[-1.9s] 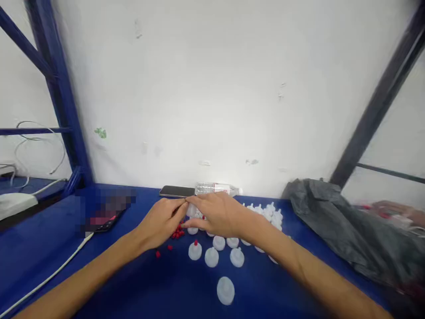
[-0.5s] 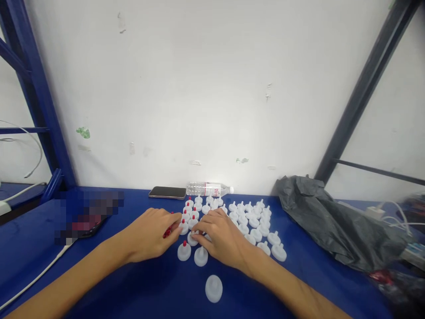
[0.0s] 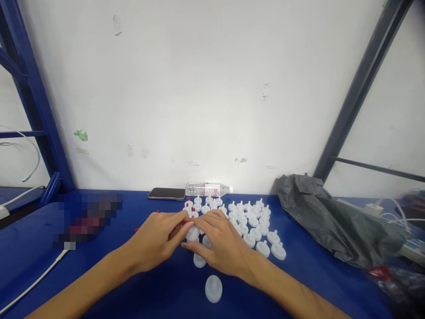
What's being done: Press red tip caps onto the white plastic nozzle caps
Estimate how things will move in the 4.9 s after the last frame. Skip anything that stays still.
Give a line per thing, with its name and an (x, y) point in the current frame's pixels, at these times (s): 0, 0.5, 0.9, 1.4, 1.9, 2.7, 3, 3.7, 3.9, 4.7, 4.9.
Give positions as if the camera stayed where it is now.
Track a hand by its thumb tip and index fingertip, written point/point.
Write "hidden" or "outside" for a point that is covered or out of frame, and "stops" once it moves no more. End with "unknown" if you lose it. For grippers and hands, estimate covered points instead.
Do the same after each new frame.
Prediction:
white nozzle cap: (192, 233) (210, 211) (216, 219) (214, 264) (214, 263) (214, 263) (214, 263) (185, 272) stops
white nozzle cap: (182, 229) (182, 229) (182, 229) (184, 229) (199, 225) (212, 211) (217, 206) hidden hidden hidden hidden
white nozzle cap: hidden (184, 219) (184, 219) (184, 219) (184, 219) (184, 219) (184, 219) (184, 219) (184, 218) (203, 224) (203, 226)
left hand: (188, 223)/(181, 234) (174, 198)/(162, 219) (165, 223)/(160, 228) (185, 224)/(182, 223) (191, 223)/(191, 223) (182, 215)/(169, 237) (166, 215)/(164, 221) (181, 221)/(189, 217) (179, 218)/(188, 211) (187, 225)/(195, 223) (189, 228)/(196, 225)
right hand: (186, 245)/(187, 232) (211, 214)/(207, 204) (212, 222)/(210, 219) (212, 266)/(212, 261) (194, 244)/(191, 214) (212, 215)/(210, 204) (216, 212)/(212, 198) (183, 274)/(189, 265) (186, 262)/(194, 260) (199, 234)/(201, 208) (198, 235)/(196, 216)

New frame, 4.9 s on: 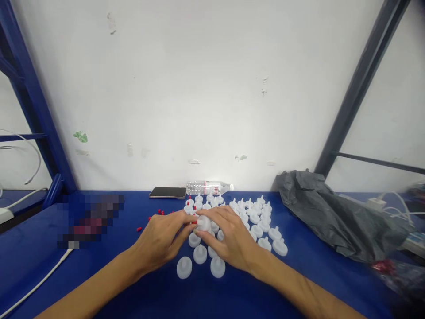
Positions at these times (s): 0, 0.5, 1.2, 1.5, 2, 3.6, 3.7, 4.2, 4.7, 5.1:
white nozzle cap: (203, 223) (202, 225) (219, 205) (228, 207) (236, 225) hidden hidden hidden hidden hidden
white nozzle cap: (193, 222) (193, 222) (193, 222) (193, 222) (185, 226) (200, 216) (203, 221) (204, 225) (211, 220) (246, 185)
left hand: (190, 226)/(196, 223) (192, 227)/(190, 236) (169, 218)/(166, 224) (176, 215)/(184, 211) (186, 219)/(185, 221) unknown
right hand: (198, 233)/(196, 214) (195, 239)/(194, 218) (217, 208)/(214, 201) (221, 207)/(219, 205) (233, 233)/(237, 236) (202, 224)/(195, 213) (200, 229)/(196, 217) (201, 230)/(206, 225) (211, 221)/(215, 214) (241, 187)/(240, 183)

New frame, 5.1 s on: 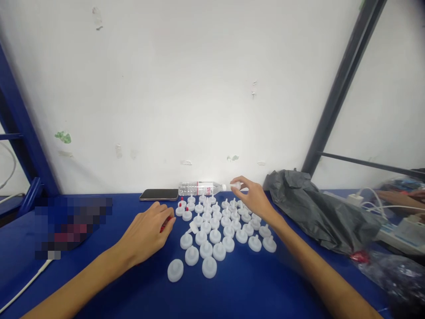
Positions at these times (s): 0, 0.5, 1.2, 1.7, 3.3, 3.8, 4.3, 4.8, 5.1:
white nozzle cap: (237, 185) (253, 187) (248, 199) hidden hidden hidden hidden hidden hidden
white nozzle cap: (187, 215) (187, 215) (187, 215) (185, 218) (251, 185) (263, 196) hidden hidden hidden
white nozzle cap: (179, 211) (179, 211) (179, 211) (179, 211) (179, 211) (179, 211) (181, 210) (179, 221) (194, 214)
left hand: (173, 217)/(169, 227) (171, 228)/(174, 233) (175, 229)/(177, 229) (181, 218)/(187, 212) (170, 201)/(161, 218) (178, 224)/(182, 226) (179, 222)/(186, 208) (177, 215)/(188, 212) (183, 217)/(191, 218)
right hand: (233, 187)/(231, 184) (246, 185)/(247, 186) (245, 191)/(245, 195) (238, 190)/(238, 194) (243, 182)/(242, 178) (260, 194)/(262, 196) (261, 186)/(263, 196) (261, 179)/(260, 188) (219, 206)/(218, 188)

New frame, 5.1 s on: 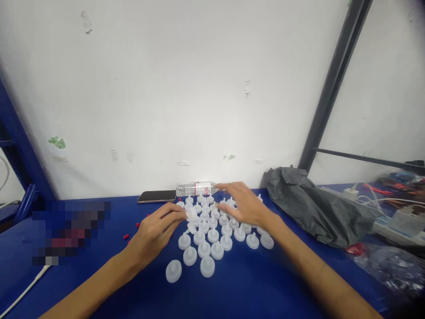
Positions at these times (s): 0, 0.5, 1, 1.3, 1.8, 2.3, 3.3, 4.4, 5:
white nozzle cap: (191, 215) (196, 224) (197, 222) (195, 222) (256, 177) (268, 204) hidden hidden hidden
white nozzle cap: (180, 205) (180, 205) (180, 205) (180, 205) (180, 205) (180, 205) hidden (216, 191) hidden
left hand: (180, 219)/(188, 219) (190, 224)/(192, 222) (190, 221)/(186, 237) (190, 214)/(177, 233) (178, 216)/(177, 223) (183, 227)/(184, 232) (175, 216)/(177, 224) (172, 214)/(167, 232) (178, 229)/(182, 230)
right hand: (216, 206)/(215, 188) (193, 236)/(188, 212) (196, 227)/(193, 217) (202, 217)/(192, 214) (252, 179)/(251, 175) (262, 198)/(266, 198) unknown

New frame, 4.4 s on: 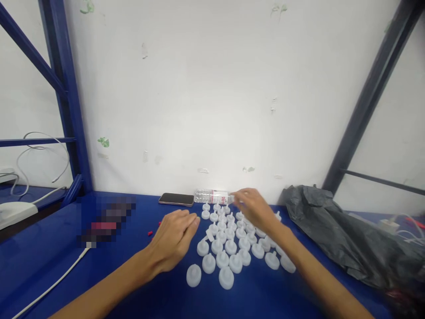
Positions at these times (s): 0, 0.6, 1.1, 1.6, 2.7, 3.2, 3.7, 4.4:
left hand: (197, 217)/(191, 234) (197, 233)/(200, 235) (196, 229)/(198, 233) (174, 198)/(178, 204) (172, 199)/(175, 210) (174, 202)/(176, 211) stops
right hand: (235, 203)/(232, 204) (245, 202)/(240, 202) (248, 199)/(246, 205) (268, 193)/(261, 204) (275, 195)/(266, 202) (277, 194)/(265, 205) (275, 194)/(264, 205) (273, 195)/(263, 205)

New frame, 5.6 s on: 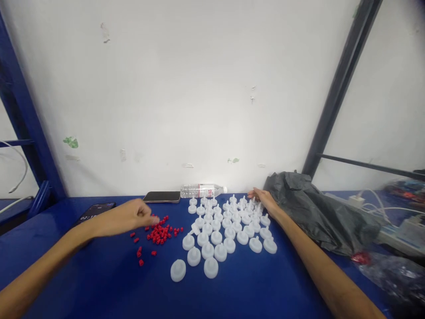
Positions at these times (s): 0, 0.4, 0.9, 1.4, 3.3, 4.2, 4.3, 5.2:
left hand: (157, 221)/(136, 231) (143, 280)/(127, 286) (150, 258)/(127, 276) (152, 246)/(142, 246) (190, 236)/(195, 235) (185, 228)/(190, 229) (186, 228)/(192, 228) (194, 240)/(195, 234)
right hand: (251, 187)/(249, 188) (250, 188)/(248, 188) (250, 189)/(248, 189) (251, 188)/(248, 192) (196, 227)/(182, 218) (197, 227)/(178, 218) (195, 227)/(179, 218) (192, 232)/(183, 235)

